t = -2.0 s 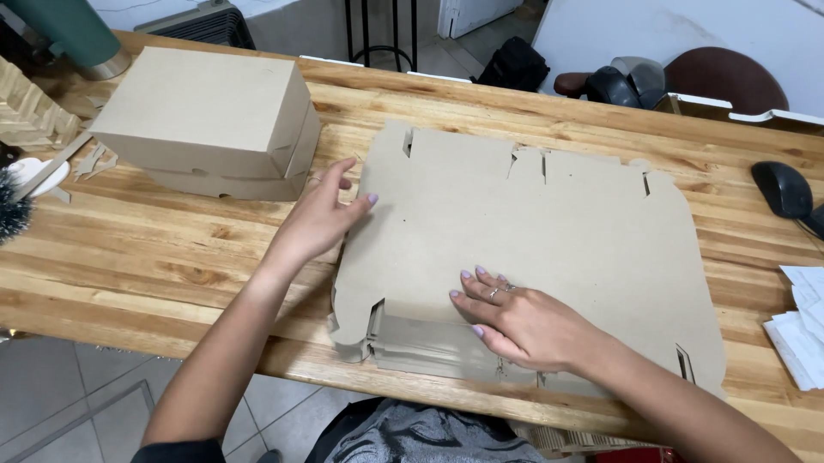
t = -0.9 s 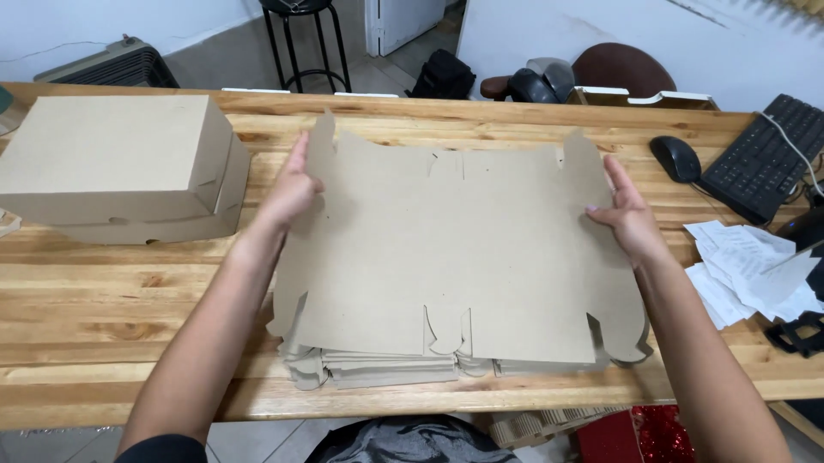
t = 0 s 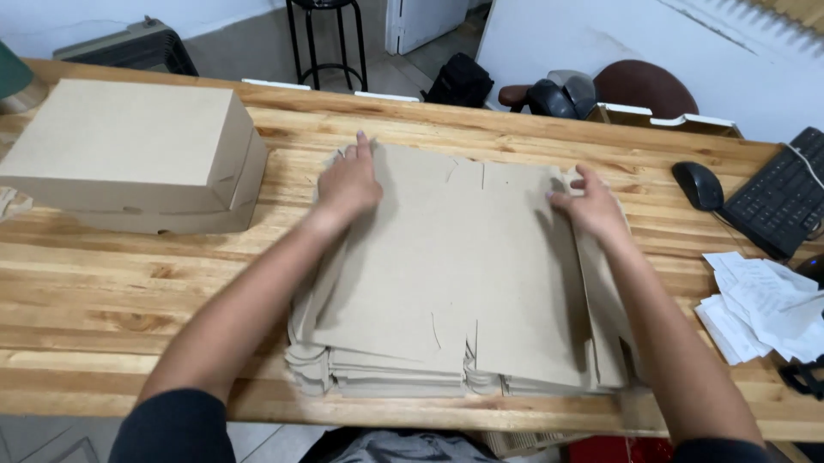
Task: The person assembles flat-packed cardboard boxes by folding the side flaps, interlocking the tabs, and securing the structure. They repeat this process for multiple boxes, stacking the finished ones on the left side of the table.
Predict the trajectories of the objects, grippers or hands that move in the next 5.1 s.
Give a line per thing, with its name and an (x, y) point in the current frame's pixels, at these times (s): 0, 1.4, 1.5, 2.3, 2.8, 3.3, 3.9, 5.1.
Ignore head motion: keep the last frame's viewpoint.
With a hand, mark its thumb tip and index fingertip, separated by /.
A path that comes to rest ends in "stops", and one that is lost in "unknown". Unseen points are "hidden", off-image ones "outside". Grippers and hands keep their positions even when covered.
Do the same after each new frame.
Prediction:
brown cardboard box blank: (461, 257) (478, 257) (474, 253) (476, 238) (477, 252) (475, 255) (472, 257) (472, 262)
left hand: (368, 180)/(360, 135) (419, 159)/(408, 131) (445, 163)/(438, 120) (431, 140)/(448, 124) (466, 223)/(443, 179) (392, 170)/(406, 152) (388, 171)/(400, 153) (436, 319)/(405, 337)
right hand: (550, 200)/(579, 168) (627, 208)/(599, 200) (632, 185)/(614, 184) (552, 175)/(557, 165) (492, 223)/(490, 191) (534, 176)/(528, 148) (487, 206)/(470, 181) (466, 196)/(460, 166)

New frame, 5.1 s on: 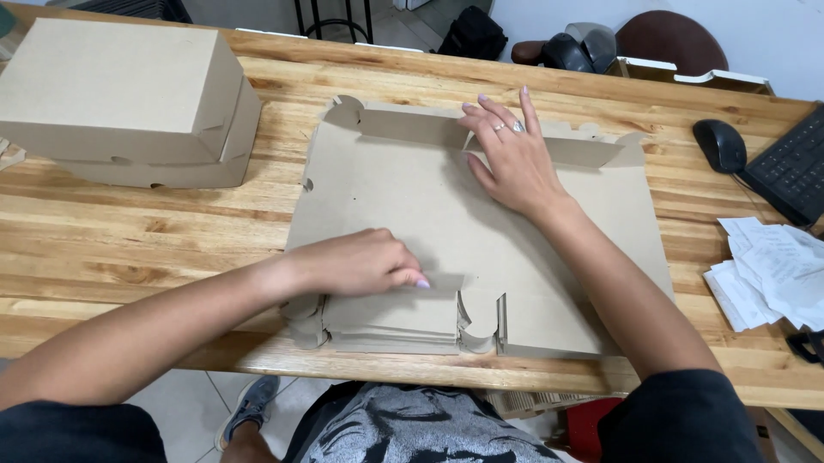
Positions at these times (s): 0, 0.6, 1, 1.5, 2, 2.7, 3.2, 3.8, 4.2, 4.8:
brown cardboard box blank: (470, 225) (481, 216) (478, 218) (481, 202) (484, 200) (484, 196) (483, 197) (486, 201) (483, 205) (479, 195)
left hand: (430, 282)/(398, 301) (410, 221)/(427, 195) (283, 226)/(310, 200) (323, 229)/(313, 185) (332, 215)/(351, 176) (419, 258)/(437, 240) (442, 265)/(470, 260) (447, 267)/(477, 259) (436, 275)/(469, 261) (421, 252)/(462, 243)
right hand: (467, 156)/(461, 123) (427, 285)/(412, 267) (426, 272)/(416, 250) (440, 274)/(432, 260) (438, 272)/(430, 260) (498, 262)/(486, 232) (497, 264)/(506, 226) (543, 255)/(540, 221) (527, 261)/(516, 221) (662, 312)/(651, 290)

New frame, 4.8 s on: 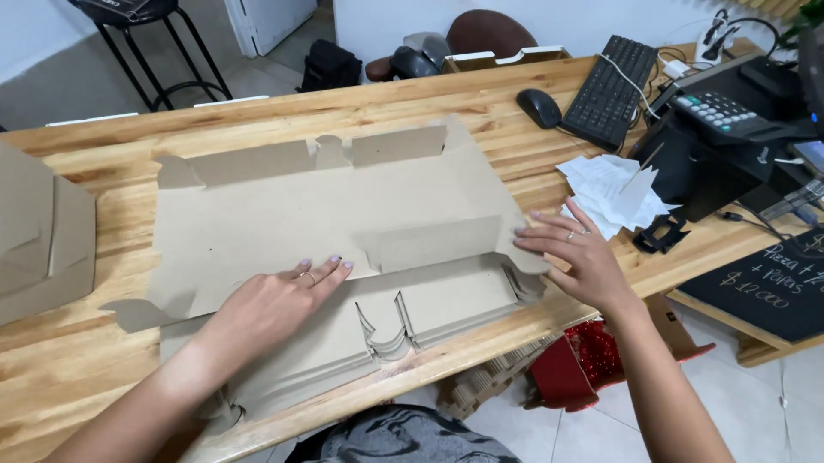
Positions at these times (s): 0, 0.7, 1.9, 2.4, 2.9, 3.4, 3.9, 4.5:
brown cardboard box blank: (345, 216) (349, 226) (348, 224) (324, 224) (325, 227) (319, 230) (325, 211) (339, 232)
left hand: (307, 289)/(344, 266) (309, 312)/(341, 283) (454, 254)/(453, 268) (436, 251)/(430, 266) (433, 253)/(431, 271) (427, 263)/(413, 274) (465, 221)/(446, 224) (440, 284)/(438, 251)
right hand: (532, 261)/(516, 246) (484, 258)/(489, 209) (504, 258)/(502, 255) (487, 247)/(480, 247) (490, 258)/(489, 255) (458, 269)/(454, 269) (478, 239)/(482, 224) (474, 276)/(474, 273)

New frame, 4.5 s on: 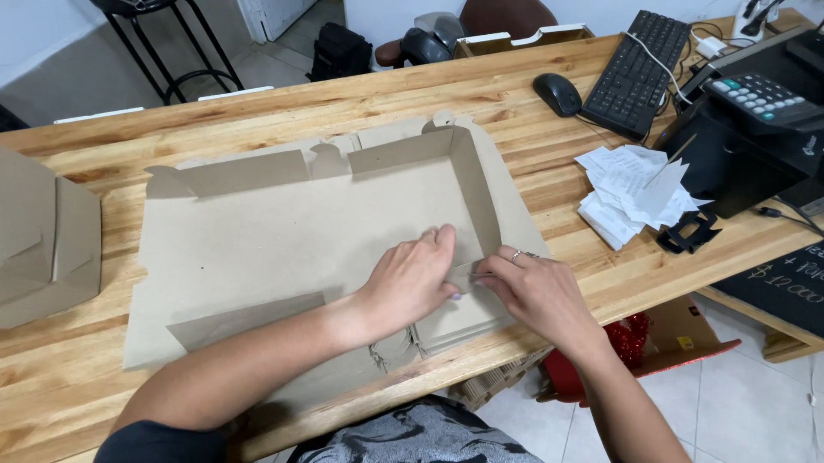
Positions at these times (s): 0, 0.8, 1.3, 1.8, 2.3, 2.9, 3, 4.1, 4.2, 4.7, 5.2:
brown cardboard box blank: (341, 234) (341, 232) (351, 241) (360, 233) (365, 224) (358, 221) (356, 218) (374, 238) (373, 234) (382, 243) (378, 243)
left hand: (447, 290)/(445, 255) (472, 285)/(483, 281) (422, 145)/(428, 121) (405, 154)/(412, 143) (356, 164)/(374, 141) (162, 350)/(163, 339) (179, 341)/(172, 336) (194, 255)/(198, 234) (174, 190)/(174, 165) (214, 192)/(229, 185) (210, 183)/(225, 182)
right hand: (484, 281)/(484, 278) (497, 266)/(510, 242) (495, 172)/(491, 148) (451, 145)/(440, 137) (463, 127)/(455, 122) (287, 298)/(270, 291) (285, 295)/(270, 297) (274, 181)/(255, 146) (277, 186)/(262, 154) (271, 185)/(273, 179) (262, 185)/(267, 190)

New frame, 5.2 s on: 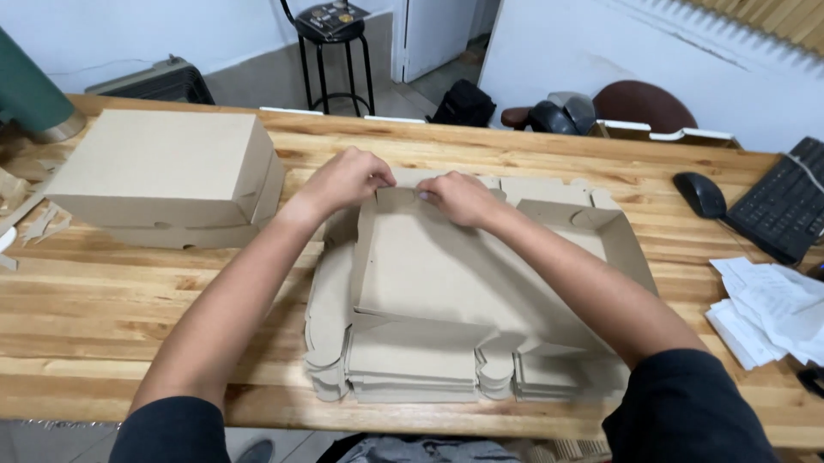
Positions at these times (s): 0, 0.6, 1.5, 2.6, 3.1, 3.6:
brown cardboard box blank: (492, 277) (491, 262) (494, 230) (460, 232) (472, 217) (467, 212)
left hand: (383, 183)/(393, 185) (447, 355)/(460, 346) (454, 282)/(462, 271) (422, 283)/(428, 278) (431, 277)/(438, 261) (426, 276)/(430, 262)
right hand: (422, 196)/(420, 201) (500, 329)/(508, 331) (533, 309)/(523, 308) (548, 320)/(545, 330) (523, 299)/(530, 314) (511, 315)/(494, 294)

